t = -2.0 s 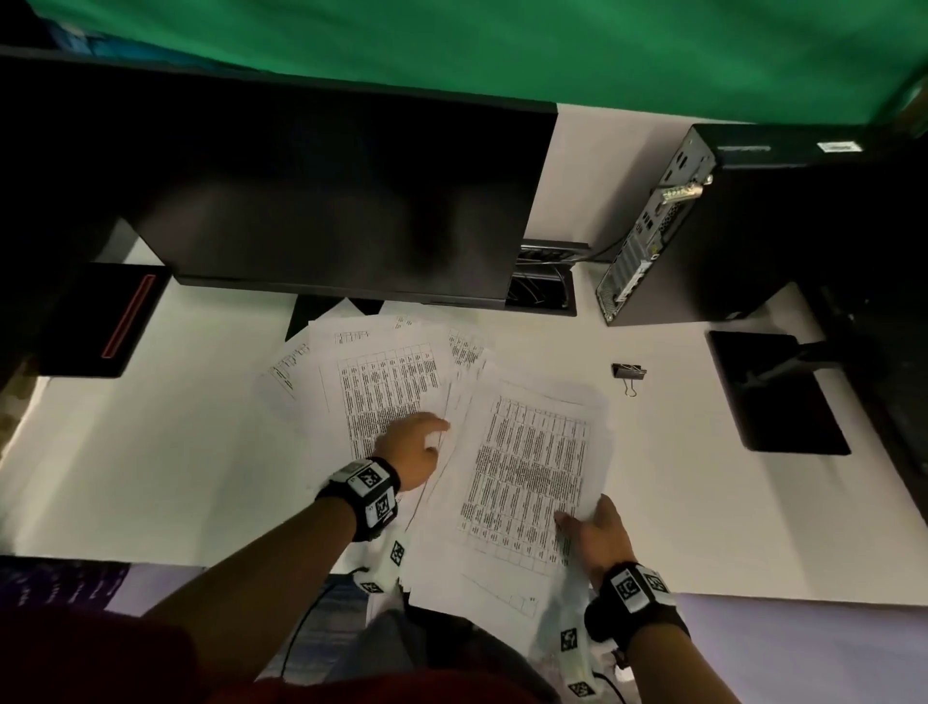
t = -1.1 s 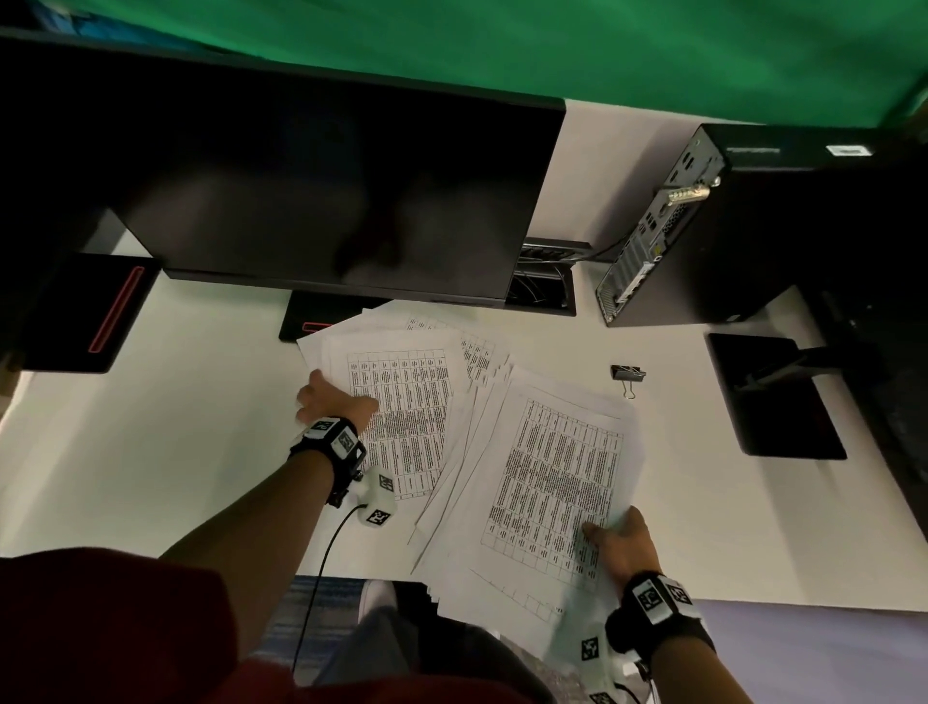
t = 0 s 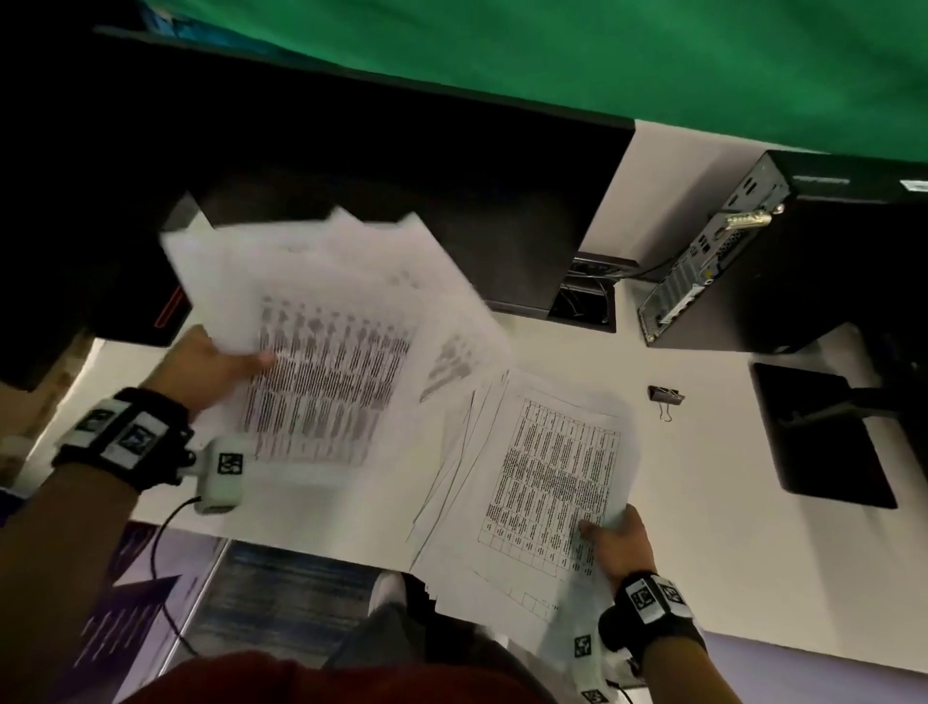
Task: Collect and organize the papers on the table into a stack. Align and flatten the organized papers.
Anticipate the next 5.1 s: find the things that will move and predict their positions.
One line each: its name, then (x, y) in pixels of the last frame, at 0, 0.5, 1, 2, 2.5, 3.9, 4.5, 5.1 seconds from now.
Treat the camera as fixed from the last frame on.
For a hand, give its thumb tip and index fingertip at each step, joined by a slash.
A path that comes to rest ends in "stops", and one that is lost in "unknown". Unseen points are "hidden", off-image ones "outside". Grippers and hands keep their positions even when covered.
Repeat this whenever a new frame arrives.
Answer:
stack of printed papers: (534, 501) (525, 510) (513, 495) (464, 361) (470, 384) (466, 380) stops
loose bunch of printed sheets: (334, 348) (475, 484) hidden hidden hidden hidden hidden hidden
left hand: (283, 355)/(272, 340) (423, 443)/(408, 407) (445, 441)/(411, 399) (387, 359)/(384, 329) (382, 362)/(390, 334) (386, 332)/(383, 301) (391, 351)/(398, 321) (379, 336)/(381, 302)
right hand: (583, 524)/(599, 512) (590, 484)/(598, 493) (572, 510)/(581, 465) (518, 403)/(534, 371) (523, 410)/(534, 389) (524, 410)/(535, 377) (522, 401)/(531, 378) (520, 387)/(538, 361)

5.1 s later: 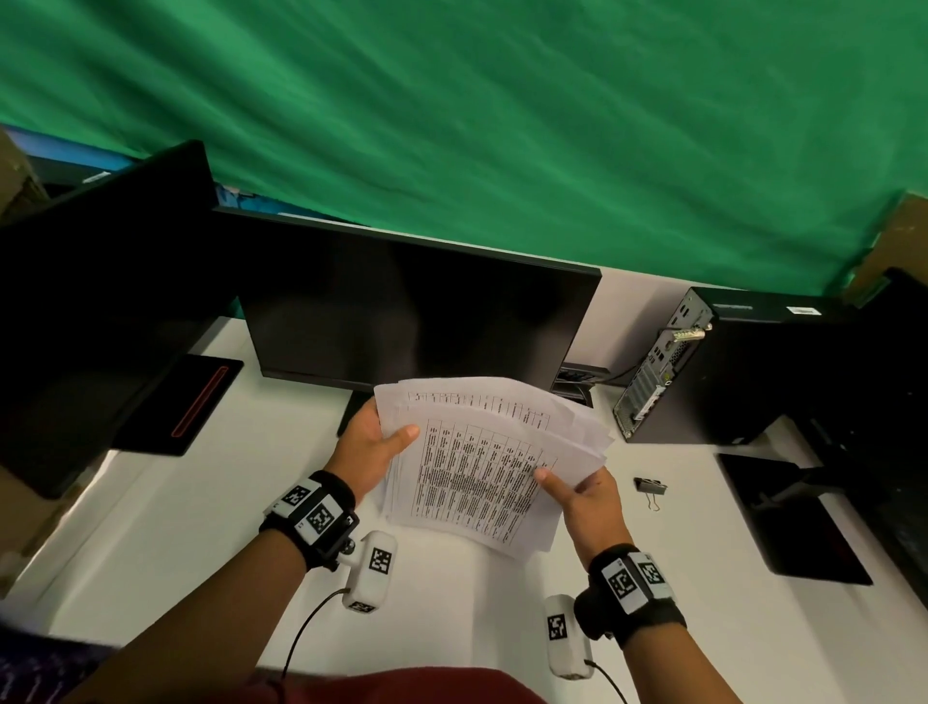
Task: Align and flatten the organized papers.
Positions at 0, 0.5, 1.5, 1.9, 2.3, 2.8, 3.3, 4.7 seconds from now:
stack of printed papers: (486, 464) (482, 468) (476, 459) (475, 462) (478, 463) (478, 459) (479, 462) (476, 485)
left hand: (412, 431)/(413, 402) (414, 441)/(413, 405) (415, 431)/(413, 402) (418, 435)/(411, 397) (420, 423)/(421, 401) (418, 421)/(417, 396) (419, 421)/(416, 395) (437, 450)/(441, 415)
right hand: (534, 472)/(546, 450) (534, 472)/(551, 440) (532, 465)/(541, 440) (527, 469)/(552, 433) (529, 455)/(544, 432) (531, 458)/(542, 428) (533, 462)/(544, 434) (506, 455)/(499, 430)

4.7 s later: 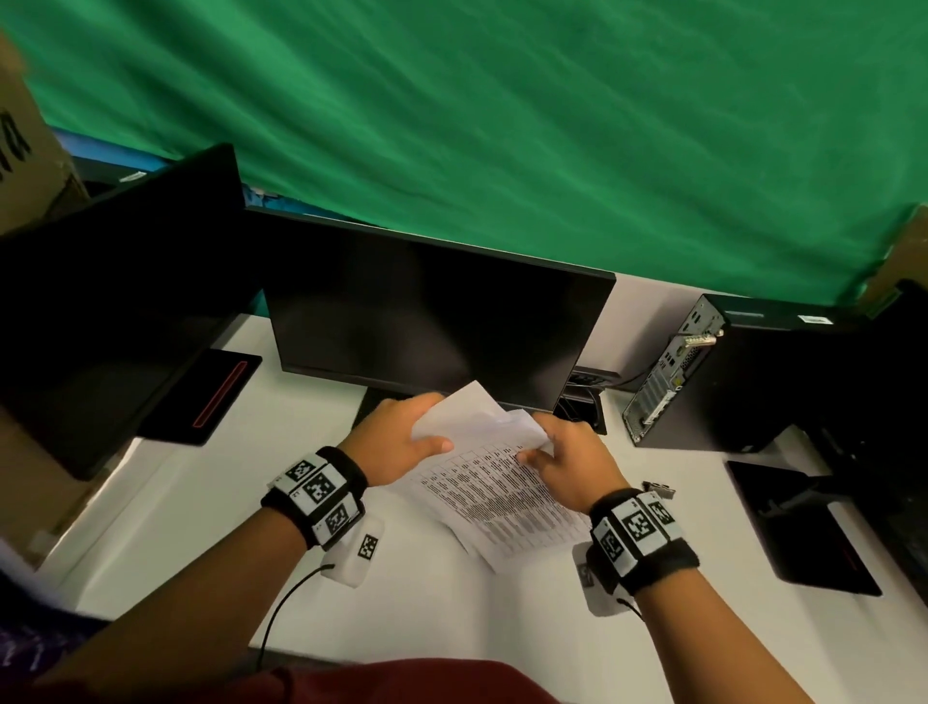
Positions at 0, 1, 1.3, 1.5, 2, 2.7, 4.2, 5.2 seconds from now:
stack of printed papers: (490, 479) (481, 467) (486, 467) (485, 465) (484, 462) (471, 504) (457, 543) (448, 577)
left hand: (453, 443)/(458, 410) (429, 408)/(421, 398) (419, 385)/(428, 391) (424, 386)/(432, 390) (421, 384)/(429, 382) (438, 417)/(439, 427) (377, 459)/(378, 449) (408, 538)/(403, 514)
right hand: (519, 452)/(513, 427) (548, 429)/(559, 419) (570, 427)/(571, 433) (571, 415)/(571, 435) (574, 423)/(557, 415) (539, 450)/(536, 435) (517, 546)/(549, 527) (506, 560)/(517, 527)

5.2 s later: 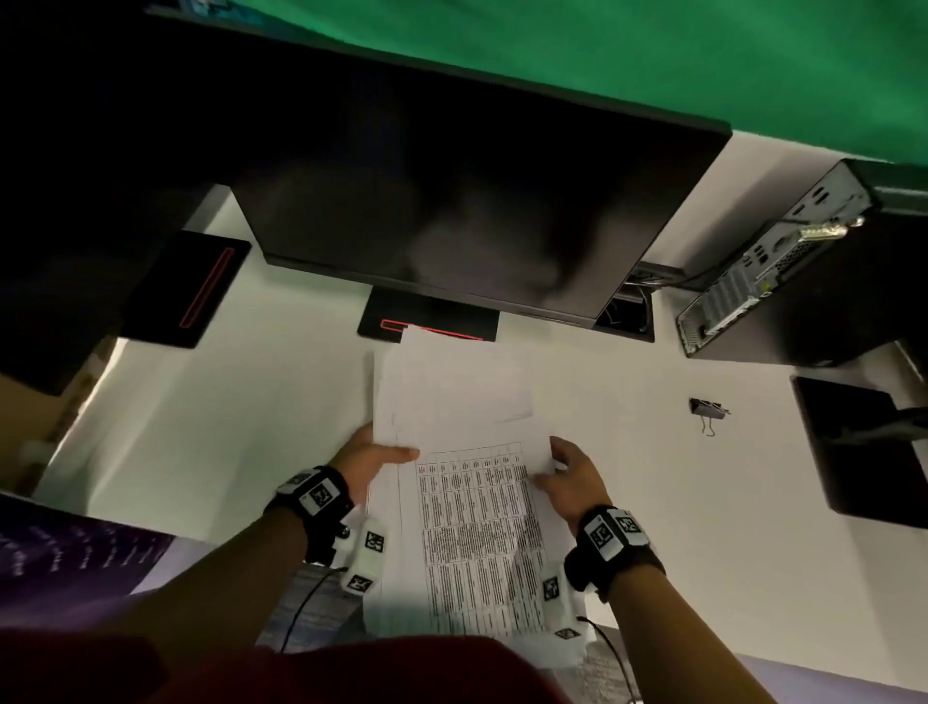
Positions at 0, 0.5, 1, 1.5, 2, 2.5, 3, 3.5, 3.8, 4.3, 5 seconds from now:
stack of printed papers: (464, 494) (500, 404) (503, 368) (512, 380) (511, 395) (512, 378) (511, 387) (517, 383) (503, 391) (488, 416) (487, 416)
left hand: (419, 460)/(414, 430) (434, 402)/(442, 358) (435, 359)/(422, 326) (440, 349)/(428, 310) (440, 292)/(449, 285) (436, 281)/(456, 262) (452, 323)/(442, 270) (425, 330)/(429, 298) (407, 365)/(403, 332) (388, 341)/(390, 342) (400, 337)/(407, 338)
right hand: (527, 481)/(542, 444) (544, 426)/(551, 404) (565, 408)/(583, 376) (558, 403)/(591, 368) (620, 354)/(598, 355) (625, 347)/(604, 339) (592, 364)/(607, 348) (596, 365)/(701, 311) (581, 397)/(585, 381) (606, 397)/(598, 403) (603, 396)/(595, 401)

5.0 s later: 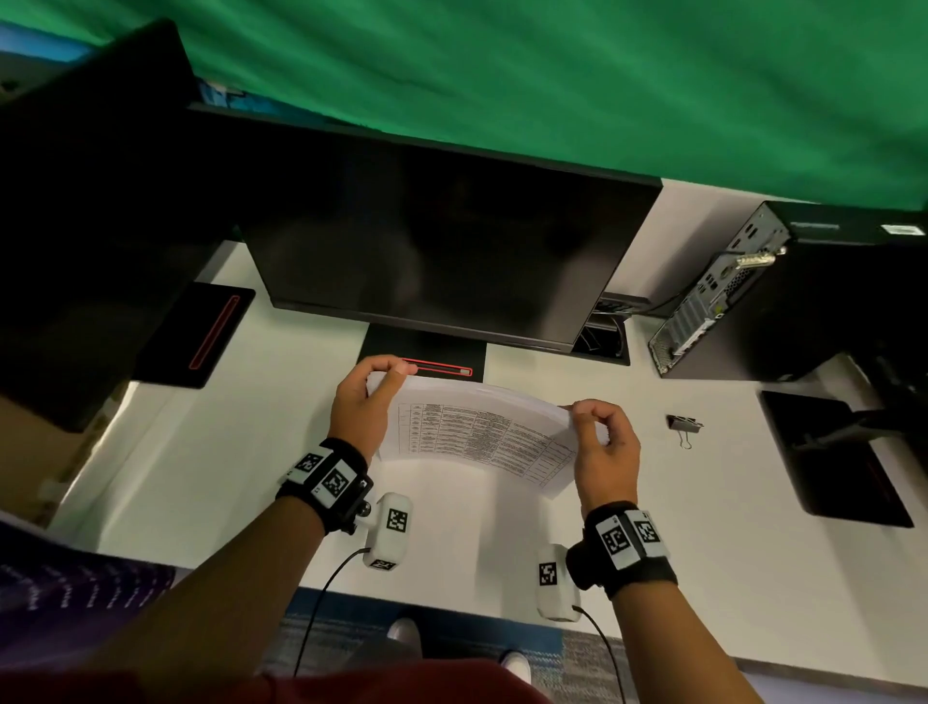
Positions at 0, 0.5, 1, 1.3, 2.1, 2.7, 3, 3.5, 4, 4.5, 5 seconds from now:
stack of printed papers: (478, 431) (477, 431) (478, 430) (480, 430) (481, 429) (489, 374) (491, 375) (482, 418) stops
left hand: (398, 364)/(404, 364) (414, 373)/(405, 363) (394, 364)/(407, 360) (396, 363)/(412, 362) (399, 405)/(399, 374) (430, 319)/(431, 290) (417, 323)/(409, 288) (419, 353)/(415, 353) (413, 342)/(427, 345) (420, 377)/(420, 360) (416, 386)/(415, 361)
right hand: (580, 408)/(574, 412) (565, 407)/(570, 410) (574, 400)/(580, 403) (579, 404)/(579, 404) (565, 429)/(577, 411) (580, 335)/(657, 291) (554, 365)/(571, 333) (553, 387)/(556, 383) (575, 384)/(558, 383) (546, 408)/(559, 393) (552, 381)/(597, 333)

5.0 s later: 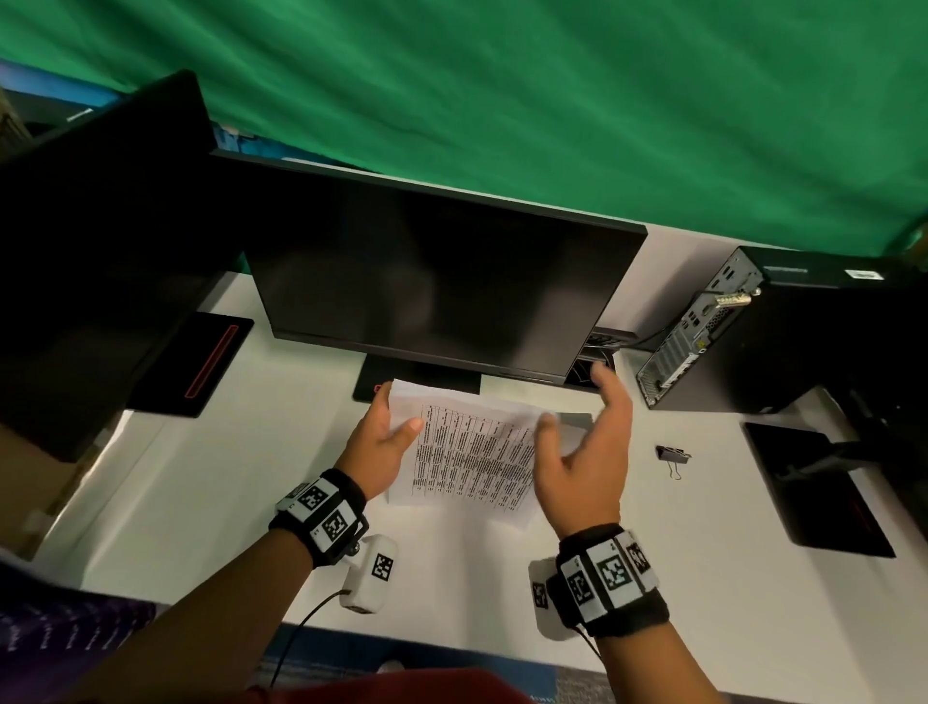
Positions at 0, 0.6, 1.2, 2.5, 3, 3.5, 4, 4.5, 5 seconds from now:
stack of printed papers: (476, 450) (462, 446) (475, 448) (485, 460) (479, 467) (472, 471) stops
left hand: (416, 417)/(415, 392) (420, 418)/(419, 390) (416, 396)/(411, 392) (371, 441)/(366, 420) (400, 420)/(385, 382) (407, 441)/(392, 437) (386, 414)/(389, 420) (377, 406)/(386, 419) (373, 395)/(379, 428)
right hand: (550, 413)/(592, 368) (466, 422)/(517, 345) (389, 406)/(431, 335) (557, 411)/(547, 401) (565, 451)/(558, 438) (532, 488)/(533, 472) (568, 448)/(561, 454) (566, 444)/(563, 456) (571, 434)/(568, 465)

